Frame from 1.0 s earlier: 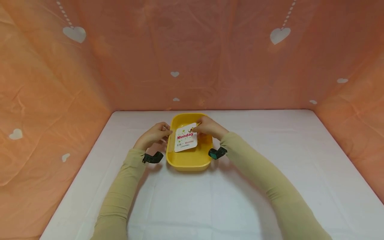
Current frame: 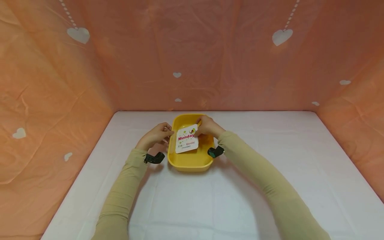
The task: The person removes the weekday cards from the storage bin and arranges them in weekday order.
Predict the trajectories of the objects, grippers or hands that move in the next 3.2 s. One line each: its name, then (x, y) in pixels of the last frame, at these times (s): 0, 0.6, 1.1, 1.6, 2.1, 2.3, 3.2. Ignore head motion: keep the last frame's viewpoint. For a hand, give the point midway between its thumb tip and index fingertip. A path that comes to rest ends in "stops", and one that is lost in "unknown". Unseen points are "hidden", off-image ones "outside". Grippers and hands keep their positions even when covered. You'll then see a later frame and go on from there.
white Monday card: (187, 139) (188, 136) (190, 134) (191, 131) (194, 129) (194, 127) (214, 117)
right hand: (193, 130) (194, 130) (196, 127) (199, 125) (202, 121) (201, 119) (223, 109)

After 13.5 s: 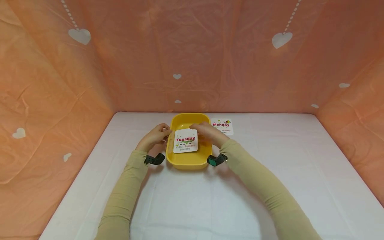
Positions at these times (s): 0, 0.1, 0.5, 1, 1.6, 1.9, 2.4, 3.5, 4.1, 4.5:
white Tuesday card: (186, 141) (186, 141) (185, 139) (184, 138) (184, 139) (184, 139) (186, 136) (190, 132) (196, 128) (208, 124)
right hand: (190, 128) (192, 128) (192, 128) (190, 129) (190, 130) (190, 130) (191, 129) (197, 124) (204, 121) (216, 117)

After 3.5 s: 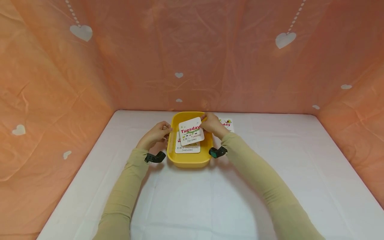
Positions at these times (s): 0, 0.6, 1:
white Tuesday card: (191, 131) (198, 127) (209, 123)
right hand: (198, 124) (205, 120) (217, 117)

